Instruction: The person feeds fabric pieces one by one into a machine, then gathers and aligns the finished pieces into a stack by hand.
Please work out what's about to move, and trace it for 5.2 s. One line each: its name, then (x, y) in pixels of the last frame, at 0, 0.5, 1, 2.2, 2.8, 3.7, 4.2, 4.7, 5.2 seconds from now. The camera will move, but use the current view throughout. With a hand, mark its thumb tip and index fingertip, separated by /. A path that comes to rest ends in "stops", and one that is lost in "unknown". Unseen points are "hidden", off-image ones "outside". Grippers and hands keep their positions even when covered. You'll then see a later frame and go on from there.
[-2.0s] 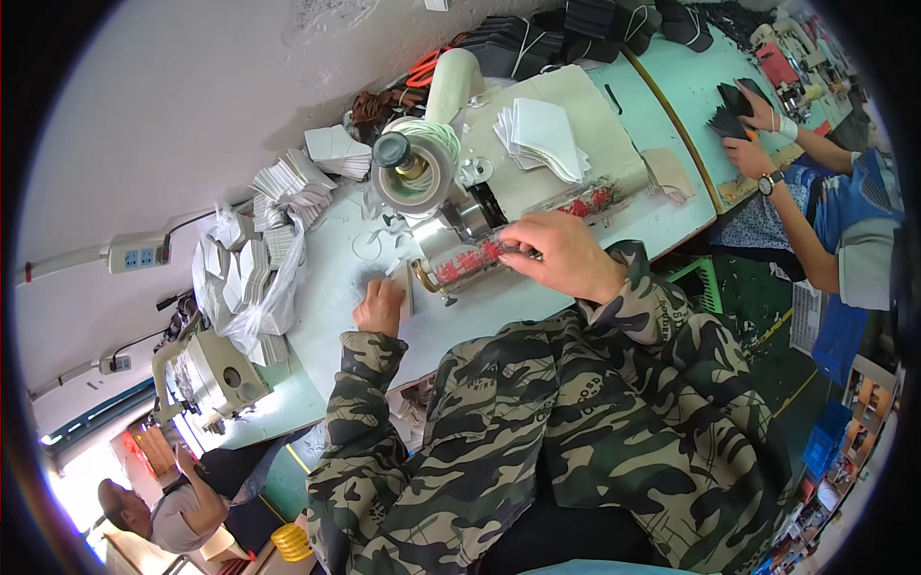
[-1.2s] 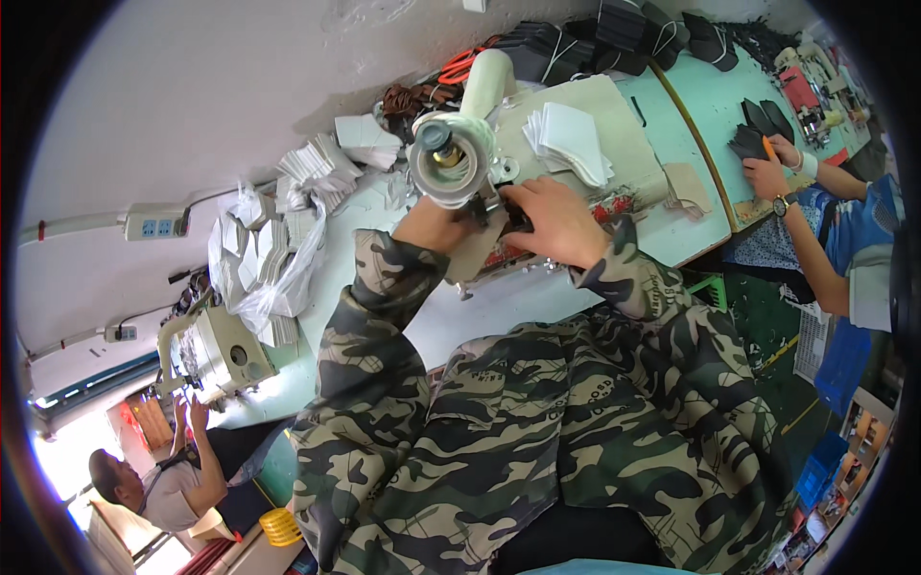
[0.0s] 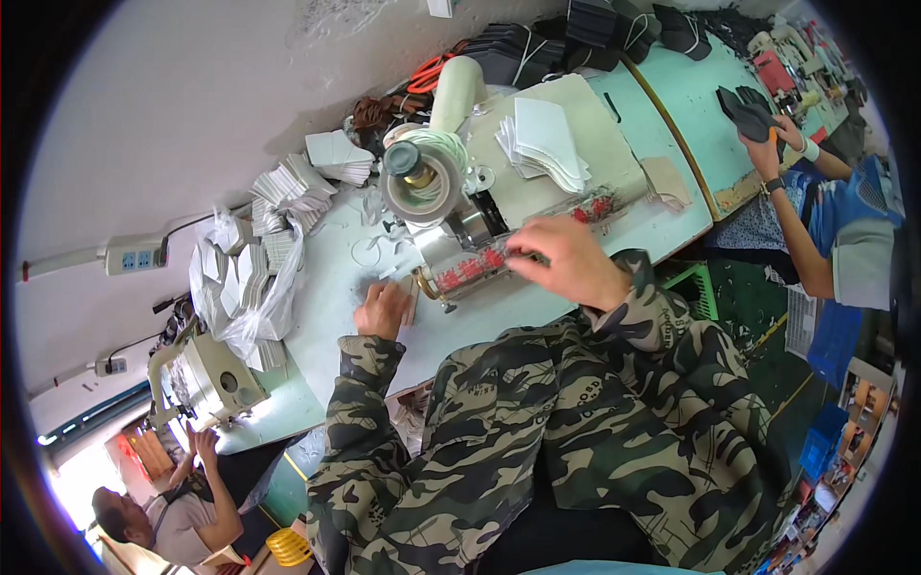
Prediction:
beige and white fabric piece: (407, 300) (451, 304) (459, 258) (527, 115) (558, 133) (558, 133) hidden hidden hidden
beige and white fabric piece: hidden hidden hidden (403, 289) (420, 319) (453, 254) (545, 139) stops
dark round machine knob: (401, 158) (401, 158) (401, 158) (401, 158) (425, 151) (404, 159) stops
left hand: (406, 302)/(399, 290) (450, 291)/(447, 293) (459, 237)/(461, 226) (387, 274)/(378, 268) (438, 317)/(443, 309) (450, 241)/(448, 238) (398, 289)/(388, 279) (401, 289)/(395, 287) (387, 303)/(382, 297)
right hand: (520, 259)/(522, 241) (466, 287)/(468, 283) (500, 232)/(500, 211) (575, 144)/(572, 134) (458, 184)/(456, 134) (499, 239)/(497, 217) (566, 199)/(565, 177) (512, 279)/(514, 264) (478, 313)/(478, 297)

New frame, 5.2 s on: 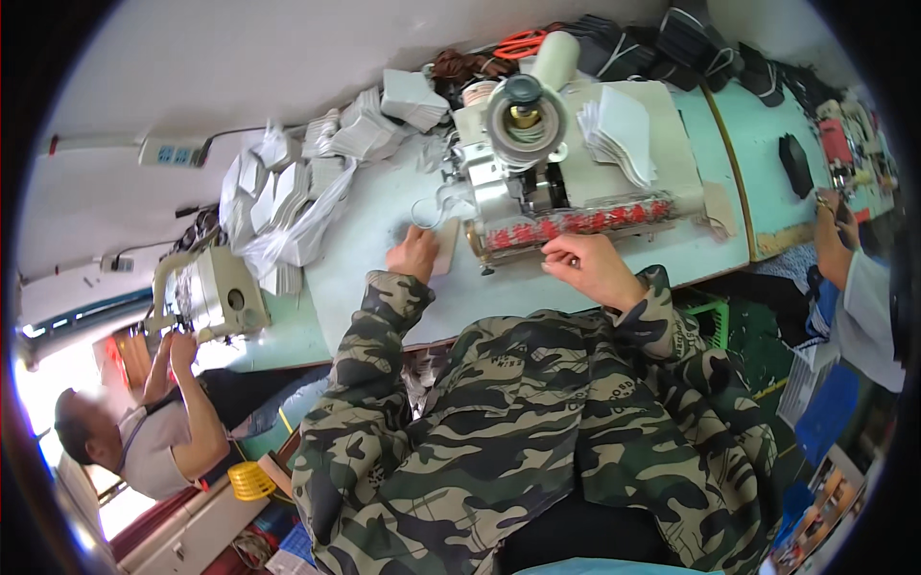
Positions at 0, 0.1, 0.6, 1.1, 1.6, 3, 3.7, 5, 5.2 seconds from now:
beige and white fabric piece: (445, 246) (438, 253) (484, 282) (504, 238) (545, 215) (645, 119) hidden hidden hidden
beige and white fabric piece: hidden hidden hidden hidden hidden (513, 247) (647, 94) (648, 121) (648, 121)
beige and white fabric piece: hidden hidden hidden hidden hidden (396, 224) hidden (519, 215) (569, 198)
left hand: (434, 247)/(430, 240) (429, 255)/(425, 247) (477, 279)/(472, 278) (510, 216)/(503, 219) (539, 193)/(533, 187) (526, 219)/(517, 225) (400, 205)/(390, 192) (528, 186)/(526, 182) (527, 195)/(524, 197)
right hand: (546, 268)/(546, 253) (540, 272)/(539, 257) (528, 281)/(527, 275) (566, 216)/(567, 203) (582, 194)/(578, 159) (553, 226)/(556, 220) (685, 138)/(689, 120) (574, 203)/(576, 177) (611, 178)/(606, 156)

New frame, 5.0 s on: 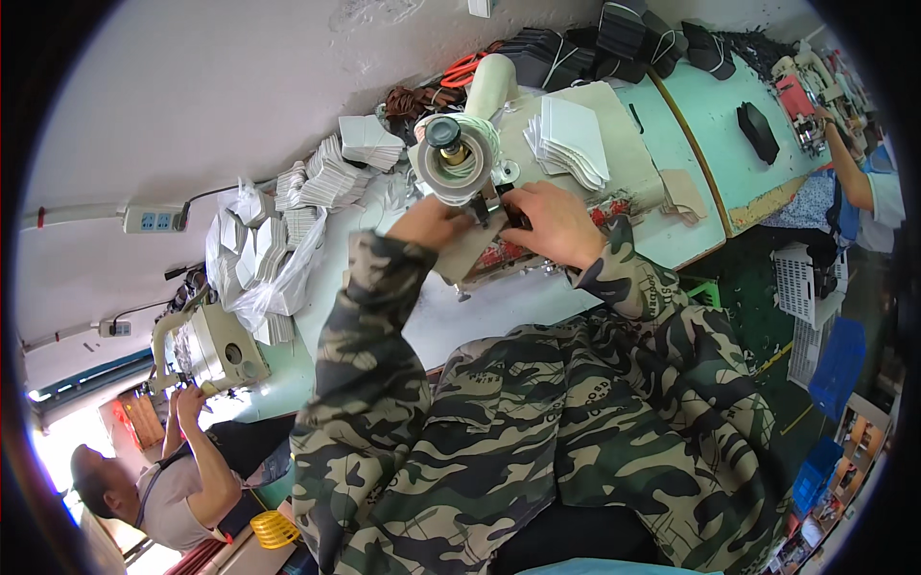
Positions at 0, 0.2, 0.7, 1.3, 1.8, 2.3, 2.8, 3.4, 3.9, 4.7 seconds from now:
stack of white fabric pieces: (567, 144) (567, 144) (567, 144) (567, 144) (567, 144) (567, 144) (567, 144) (607, 133) (731, 106) (711, 105)
beige and white fabric piece: (469, 249) (515, 223) (576, 134) (576, 134) (576, 134) (576, 134) (576, 134) hidden hidden hidden
beige and white fabric piece: hidden hidden (383, 298) (405, 300) (477, 306) (464, 278) (501, 241) (625, 117) hidden hidden
left hand: (467, 223)/(468, 218) (470, 230)/(470, 232) (380, 288)/(363, 284) (400, 292)/(379, 275) (476, 319)/(477, 292) (464, 258)/(458, 263) (483, 213)/(488, 189) (630, 170)/(585, 138) (775, 163)/(760, 116) (761, 122)/(753, 76)
right hand: (509, 230)/(508, 205) (538, 200)/(530, 180) (534, 245)/(534, 227) (525, 293)/(524, 279) (492, 312)/(497, 302) (498, 275)/(504, 278) (523, 210)/(519, 183) (648, 103)/(658, 93) (779, 110)/(757, 94) (753, 126)/(745, 79)

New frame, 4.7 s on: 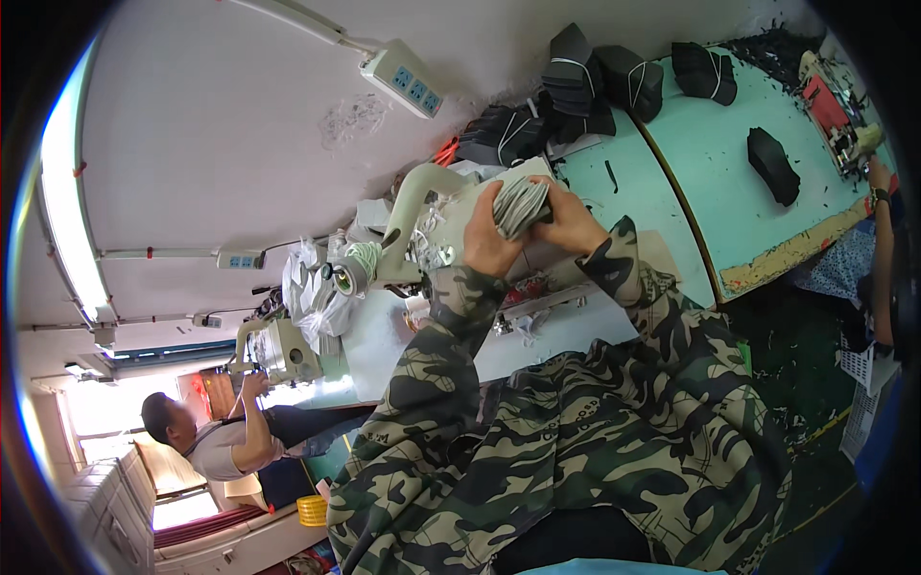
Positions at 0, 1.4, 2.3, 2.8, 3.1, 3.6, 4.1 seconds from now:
stack of white fabric pieces: (520, 207) (518, 252) (507, 255) (504, 254) (505, 260) (489, 352) (341, 376)
small pile of beige fabric pieces: (656, 253) (623, 256) hidden hidden hidden hidden hidden
left hand: (525, 227)/(501, 181) (504, 264)/(511, 253) (441, 272)/(468, 252) (462, 255)/(441, 230) (480, 270)/(454, 235) (356, 321)/(358, 314) (316, 325)/(317, 323)
right hand: (529, 229)/(527, 174) (607, 289)/(628, 268) (504, 287)/(507, 238) (499, 306)/(493, 233) (489, 307)/(479, 244) (442, 395)/(440, 369) (288, 393)/(298, 360)

